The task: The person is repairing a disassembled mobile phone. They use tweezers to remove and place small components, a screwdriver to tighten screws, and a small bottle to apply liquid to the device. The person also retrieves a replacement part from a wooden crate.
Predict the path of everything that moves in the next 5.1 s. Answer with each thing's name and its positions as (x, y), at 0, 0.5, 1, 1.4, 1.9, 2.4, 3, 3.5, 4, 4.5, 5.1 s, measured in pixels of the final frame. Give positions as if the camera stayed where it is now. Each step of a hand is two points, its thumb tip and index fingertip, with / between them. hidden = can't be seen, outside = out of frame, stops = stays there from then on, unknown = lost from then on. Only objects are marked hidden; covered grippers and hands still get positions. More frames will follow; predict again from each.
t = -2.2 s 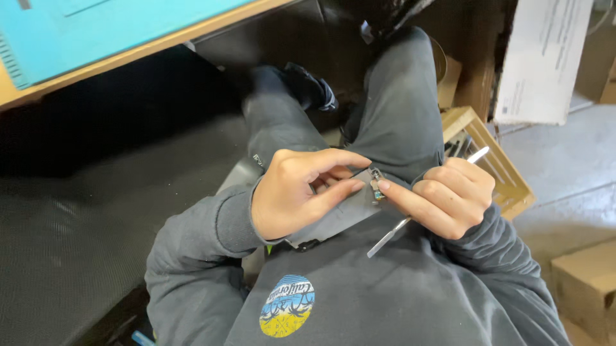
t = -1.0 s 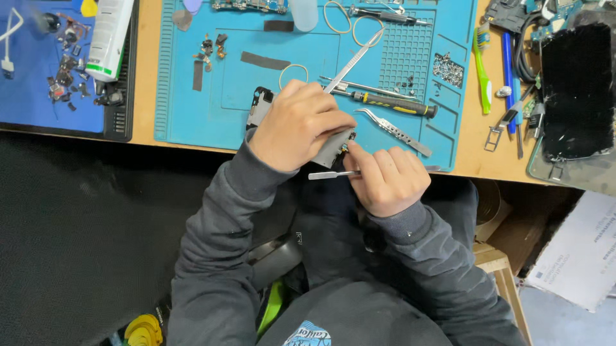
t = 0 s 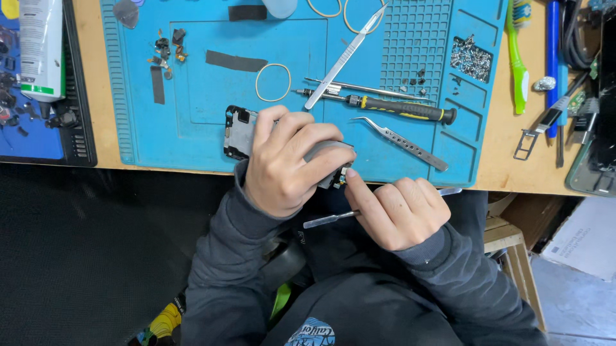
gray phone midframe: (287, 147) (293, 147) (293, 146) (288, 152) (284, 164) (282, 174) (283, 173) (284, 171) (285, 177) (286, 178) (287, 173)
metal spudger: (383, 208) (394, 211) (393, 194) (391, 195) (388, 201) (387, 215) stops
small flex cable with connectors: (341, 178) (351, 180) (357, 169) (356, 176) (354, 180) (355, 198) (356, 198) (354, 201) (360, 191) (365, 196) (359, 200)
left hand: (341, 155)/(351, 156) (342, 156)/(353, 160) (343, 157)/(354, 162) (343, 158)/(352, 166) (341, 165)/(343, 173) (348, 181)/(337, 207) (349, 180)/(336, 207) (347, 177)/(332, 201) (353, 178)/(340, 206) (350, 180)/(344, 208) (350, 173)/(342, 196)
right hand: (357, 193)/(352, 173) (362, 193)/(360, 173) (361, 171)/(364, 160) (361, 171)/(362, 167) (363, 172)/(359, 175) (367, 191)/(357, 185) (364, 190)/(357, 182) (375, 198)/(357, 183) (362, 188)/(359, 180) (363, 189)/(362, 181) (368, 188)/(363, 180)

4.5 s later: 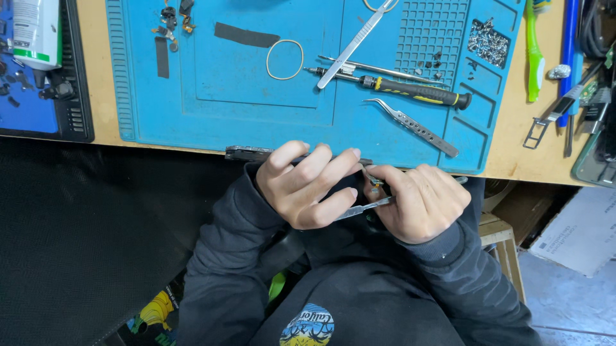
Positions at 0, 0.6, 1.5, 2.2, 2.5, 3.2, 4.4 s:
gray phone midframe: (297, 158) (298, 152) (295, 135) (291, 137) (295, 137) (300, 139) (290, 143)
metal spudger: (398, 198) (396, 198) (388, 189) (391, 203) (399, 195) (454, 219) (453, 180)
small flex cable with connectors: (374, 181) (369, 184) (362, 167) (357, 180) (368, 168) (357, 145) (343, 160)
left hand: (362, 162)/(356, 189) (362, 155)/(354, 178) (350, 124)/(349, 129) (332, 119)/(339, 131) (339, 139)/(347, 135) (353, 149)/(345, 152) (339, 165)/(331, 163)
right hand: (373, 173)/(372, 165) (379, 172)/(373, 165) (374, 158)/(367, 153) (368, 180)/(360, 165) (364, 168)/(370, 160) (418, 179)/(419, 155) (440, 168)/(481, 170)

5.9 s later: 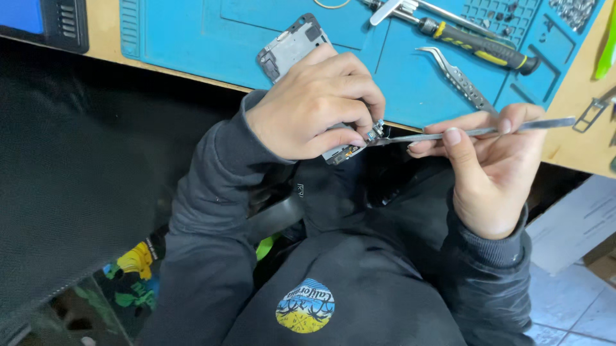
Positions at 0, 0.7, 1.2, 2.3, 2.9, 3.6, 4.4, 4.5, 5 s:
metal spudger: (472, 133) (456, 135) (462, 131) (444, 141) (442, 149) (445, 145) (445, 151) (449, 158) (438, 147)
small flex cable with connectors: (373, 135) (372, 136) (374, 136) (369, 137) (365, 139) stops
left hand: (371, 133)/(360, 132) (364, 144)/(353, 138) (364, 144)/(354, 136) (365, 138)/(357, 133) (354, 147)/(346, 139) (359, 153)/(353, 137) (355, 156)/(348, 141) (356, 155)/(349, 141) (359, 152)/(352, 138)
right hand: (450, 128)/(497, 135) (453, 126)/(486, 132) (455, 125)/(496, 129) (449, 129)/(490, 130) (445, 144)/(490, 146) (438, 141)/(481, 144) (440, 142)/(483, 146) (436, 147)/(483, 152) (433, 139)/(471, 144)

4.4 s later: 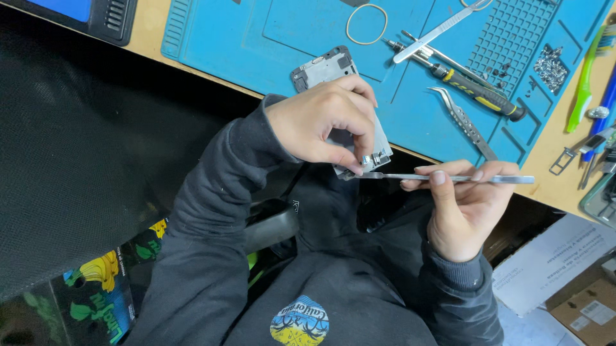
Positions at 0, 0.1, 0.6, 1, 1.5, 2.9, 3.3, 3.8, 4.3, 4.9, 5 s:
gray phone midframe: (342, 112) (342, 112) (341, 114) (341, 114) (341, 113) (340, 113) (340, 114) (341, 115) (340, 115) (339, 132) (339, 132)
metal spudger: (444, 178) (448, 183) (436, 175) (435, 175) (443, 181) (434, 179) (440, 194) (431, 187) (427, 187) (469, 196) (473, 204)
small flex cable with connectors: (369, 161) (369, 161) (370, 161) (370, 160) (370, 161) (369, 160) (367, 160) (367, 161) (365, 159) (380, 131) (385, 115)
left hand: (365, 174)/(360, 160) (366, 173)/(361, 160) (368, 171)/(364, 157) (367, 171)/(361, 158) (368, 171)/(361, 158) (367, 170)/(358, 159) (365, 170)/(354, 158) (366, 172)/(356, 158) (368, 171)/(355, 158) (377, 152)/(372, 141) (382, 135)/(380, 124)
right hand: (439, 170)/(476, 176) (437, 173)/(477, 181) (432, 167)/(464, 175) (433, 167)/(466, 175) (430, 173)/(471, 184) (429, 171)/(463, 178) (428, 179)/(466, 192) (427, 179)/(457, 188) (428, 180)/(458, 192) (480, 203)/(500, 211) (482, 208)/(502, 218)

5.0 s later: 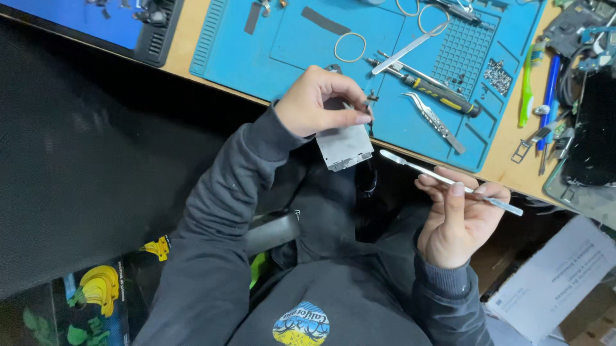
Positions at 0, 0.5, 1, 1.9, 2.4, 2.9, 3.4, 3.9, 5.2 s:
gray phone midframe: (341, 122) (341, 122) (341, 122) (341, 122) (341, 122) (341, 122) (330, 143) (353, 213) (387, 262)
metal spudger: (450, 183) (463, 199) (471, 215) (470, 219) (470, 220) (471, 230) (473, 251) (411, 251) (451, 313)
small flex cable with connectors: (370, 108) (287, 13) hidden hidden hidden hidden hidden hidden hidden
left hand: (368, 124)/(366, 115) (295, 25)/(294, 25) outside outside outside (308, 144)/(317, 115) (320, 168)/(320, 161) (337, 196)/(332, 188) (383, 250)/(382, 237)
right hand: (457, 184)/(476, 193) (470, 202)/(490, 210) (481, 216)/(500, 223) (479, 220)/(498, 225) (481, 220)/(498, 226) (480, 229)/(494, 236) (482, 253)/(495, 259) (435, 239)/(423, 233) (474, 301)/(457, 287)

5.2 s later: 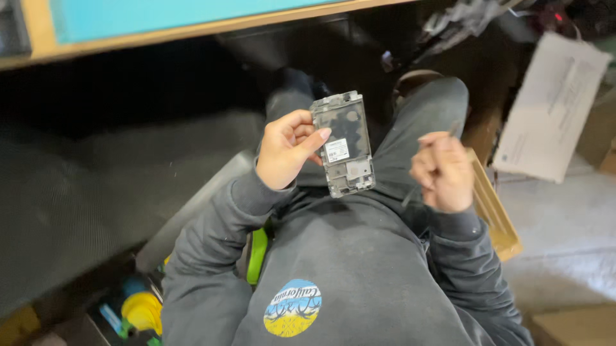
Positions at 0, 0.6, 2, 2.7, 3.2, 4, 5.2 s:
gray phone midframe: (343, 144) (523, 207) hidden hidden hidden hidden hidden
metal spudger: (430, 165) (543, 258) hidden hidden (483, 195) outside outside
left hand: (330, 131)/(327, 122) (498, 186)/(497, 180) (486, 234)/(489, 228) (497, 248)/(506, 245) (479, 206)/(475, 208) outside outside
right hand: (446, 141)/(426, 137) (518, 248)/(524, 245) outside (558, 329)/(551, 314) (506, 239)/(513, 222) (470, 187)/(463, 180) outside

